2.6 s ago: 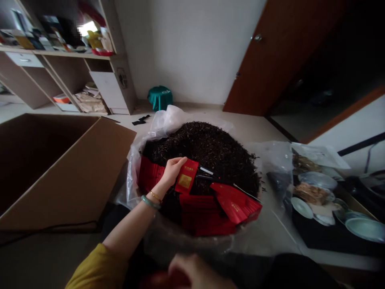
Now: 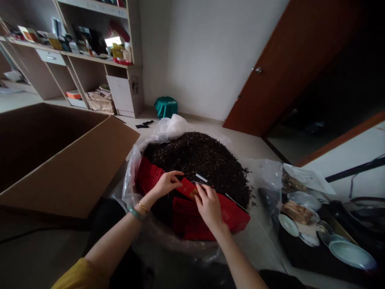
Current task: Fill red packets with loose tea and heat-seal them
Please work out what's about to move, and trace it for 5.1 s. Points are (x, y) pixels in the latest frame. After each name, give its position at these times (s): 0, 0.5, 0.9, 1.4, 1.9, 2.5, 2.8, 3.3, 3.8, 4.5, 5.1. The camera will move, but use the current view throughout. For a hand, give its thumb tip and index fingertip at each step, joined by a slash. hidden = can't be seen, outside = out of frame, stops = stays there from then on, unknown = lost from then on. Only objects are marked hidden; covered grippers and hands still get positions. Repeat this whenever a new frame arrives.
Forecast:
red tea packet with gold label: (187, 188) (184, 187) (185, 191) (192, 198) (193, 194) (192, 192) (190, 188) (190, 193) (200, 181) (197, 184) (195, 185)
left hand: (183, 185)/(184, 175) (178, 181)/(181, 176) (179, 182)/(182, 174) (185, 186)/(188, 180) (189, 183)/(189, 183) (200, 180)/(197, 183) (196, 169)/(195, 181) (204, 174)/(200, 184) (199, 188)/(204, 170) (190, 188)/(196, 177) (190, 191)/(195, 180)
right hand: (199, 194)/(196, 184) (193, 193)/(190, 184) (195, 192)/(191, 185) (203, 203)/(199, 194) (205, 200)/(202, 189) (197, 187)/(198, 189) (188, 196)/(188, 200) (188, 194)/(187, 197) (201, 178)/(195, 177) (204, 171)/(189, 180) (203, 173)/(188, 177)

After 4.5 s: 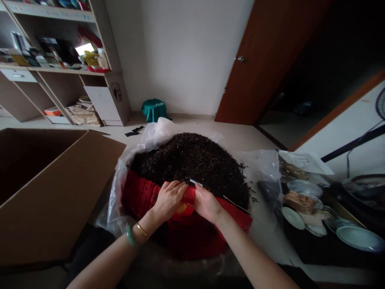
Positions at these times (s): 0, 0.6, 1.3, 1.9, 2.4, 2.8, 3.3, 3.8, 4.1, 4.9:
red tea packet with gold label: (188, 194) (187, 196) (182, 192) (180, 192) (171, 179) (171, 179) (175, 178) (175, 179) (176, 179) (179, 178)
left hand: (183, 199)/(188, 186) (184, 201)/(187, 188) (182, 200)/(182, 187) (182, 200)/(181, 187) (174, 186)/(170, 174) (174, 185)/(171, 174) (180, 184)/(174, 173) (180, 184)/(174, 173) (181, 184)/(175, 173) (183, 184)/(177, 173)
right hand: (193, 180)/(178, 193) (192, 183)/(178, 189) (189, 187)/(188, 177) (192, 182)/(193, 168) unknown

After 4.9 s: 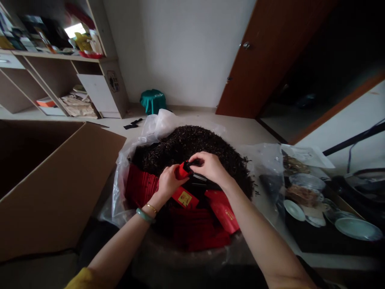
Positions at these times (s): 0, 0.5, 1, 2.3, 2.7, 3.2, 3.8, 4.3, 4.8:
red tea packet with gold label: (182, 172) (179, 171) (176, 171) (179, 170) (183, 171) (185, 172) (183, 176) (182, 177) (183, 186)
left hand: (187, 178)/(180, 167) (183, 176)/(177, 166) (177, 174)/(173, 165) (187, 178)/(175, 170) (182, 190)/(182, 178) (182, 184)/(181, 181) (186, 189)/(184, 184) (185, 172)/(188, 170) (186, 172)/(186, 177)
right hand: (192, 167)/(189, 161) (185, 176)/(184, 169) (173, 182)/(175, 171) (182, 167)/(183, 163) (191, 162)/(193, 165) (186, 175)/(187, 170) (185, 175)/(186, 177) (188, 170)/(189, 155) (189, 174)/(190, 175)

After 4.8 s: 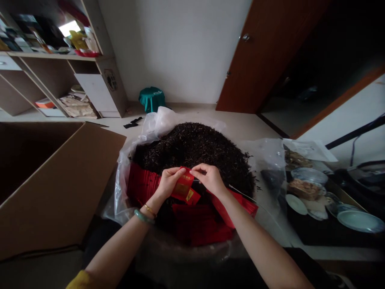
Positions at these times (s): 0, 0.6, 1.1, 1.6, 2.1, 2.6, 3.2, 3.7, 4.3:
red tea packet with gold label: (183, 183) (185, 181) (184, 180) (188, 187) (188, 187) (188, 187) (188, 187) (184, 185) (188, 190)
black handheld heat sealer: (200, 177) (204, 176) (206, 170) (197, 176) (196, 174) (194, 175) (194, 175) (203, 167) (204, 171)
left hand: (186, 170)/(187, 174) (193, 180)/(192, 177) (193, 179)/(191, 175) (199, 187)/(195, 186) (199, 189)/(195, 185) (199, 189)/(195, 186) (199, 189)/(194, 187) (192, 175)/(189, 175) (190, 172)/(191, 179)
right hand: (190, 171)/(190, 172) (204, 176)/(202, 166) (210, 176)/(207, 168) (200, 181)/(196, 174) (199, 179)/(196, 173) (197, 179)/(194, 174) (197, 180)/(194, 175) (204, 173)/(203, 167) (193, 176)/(193, 180)

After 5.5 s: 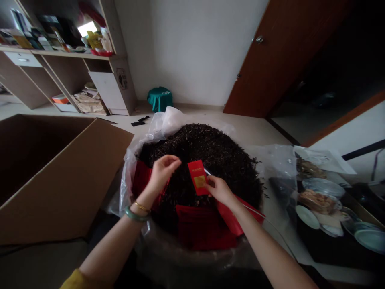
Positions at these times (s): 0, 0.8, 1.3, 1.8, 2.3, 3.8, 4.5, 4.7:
red tea packet with gold label: (199, 177) (199, 189) (202, 177) (199, 182) (200, 185) (184, 173) (184, 170) (180, 169)
left hand: (178, 160)/(173, 160) (198, 181)/(199, 181) (194, 179)/(196, 169) (196, 188)/(198, 174) (197, 191)/(199, 175) (186, 178)/(187, 166) (185, 178)/(185, 164) (183, 176)/(182, 162)
right hand: (203, 184)/(202, 184) (204, 179)/(199, 172) (205, 177)/(206, 179) (197, 183)/(193, 179) (199, 181)/(193, 181) (186, 194)/(185, 181) (187, 196)/(183, 184) (199, 185)/(195, 172)

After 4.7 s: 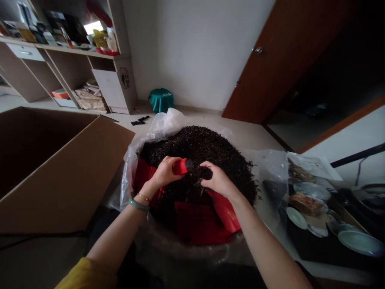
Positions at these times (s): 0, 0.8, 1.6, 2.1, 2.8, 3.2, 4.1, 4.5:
right hand: (198, 183)/(195, 171) (190, 167)/(187, 157) (192, 172)/(187, 169) unknown

